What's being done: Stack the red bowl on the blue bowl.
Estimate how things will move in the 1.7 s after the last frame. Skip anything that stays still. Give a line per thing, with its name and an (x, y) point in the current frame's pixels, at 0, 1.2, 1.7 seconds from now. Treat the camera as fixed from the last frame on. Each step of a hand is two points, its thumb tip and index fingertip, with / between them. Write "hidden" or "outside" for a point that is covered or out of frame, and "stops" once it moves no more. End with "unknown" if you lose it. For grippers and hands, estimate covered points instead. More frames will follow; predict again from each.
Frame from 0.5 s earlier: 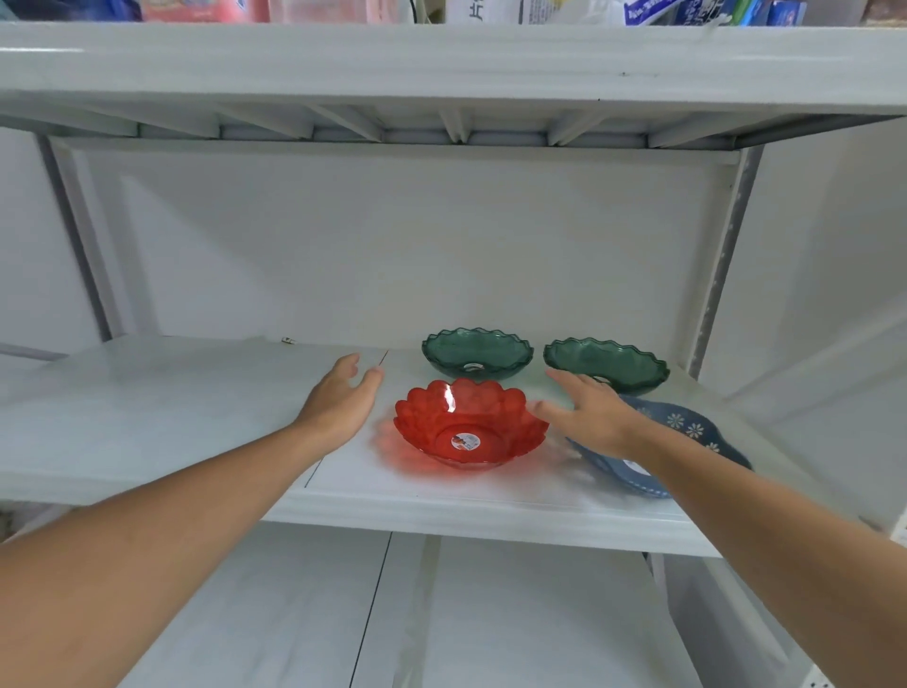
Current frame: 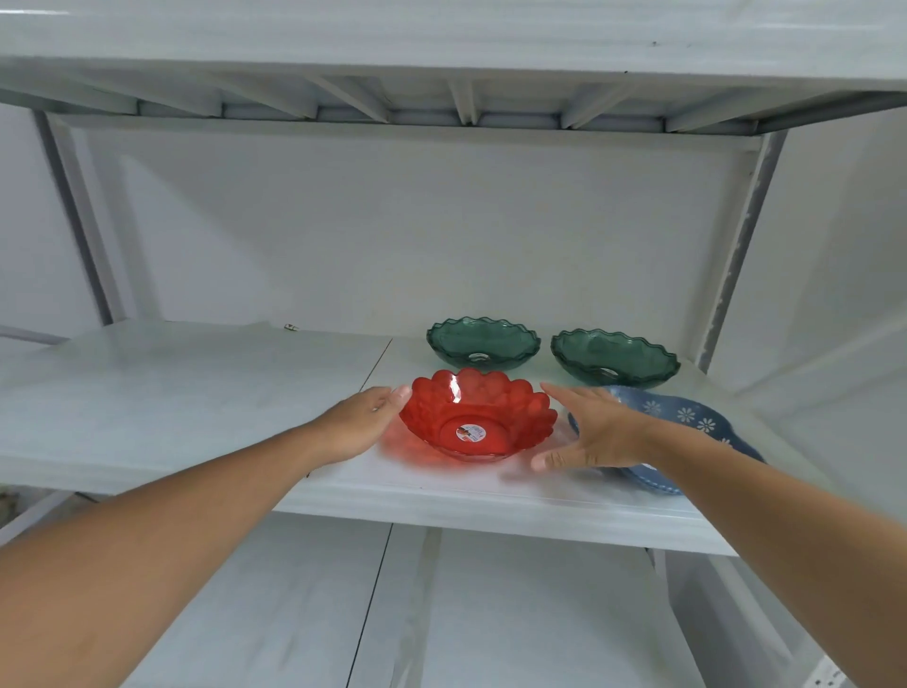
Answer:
red scalloped bowl: (476, 416) (632, 373) (668, 430)
left hand: (411, 382)/(405, 391) (597, 413)/(567, 353) (621, 466)/(620, 421)
right hand: (532, 466)/(543, 384) (692, 426)/(702, 362) (730, 481)/(741, 419)

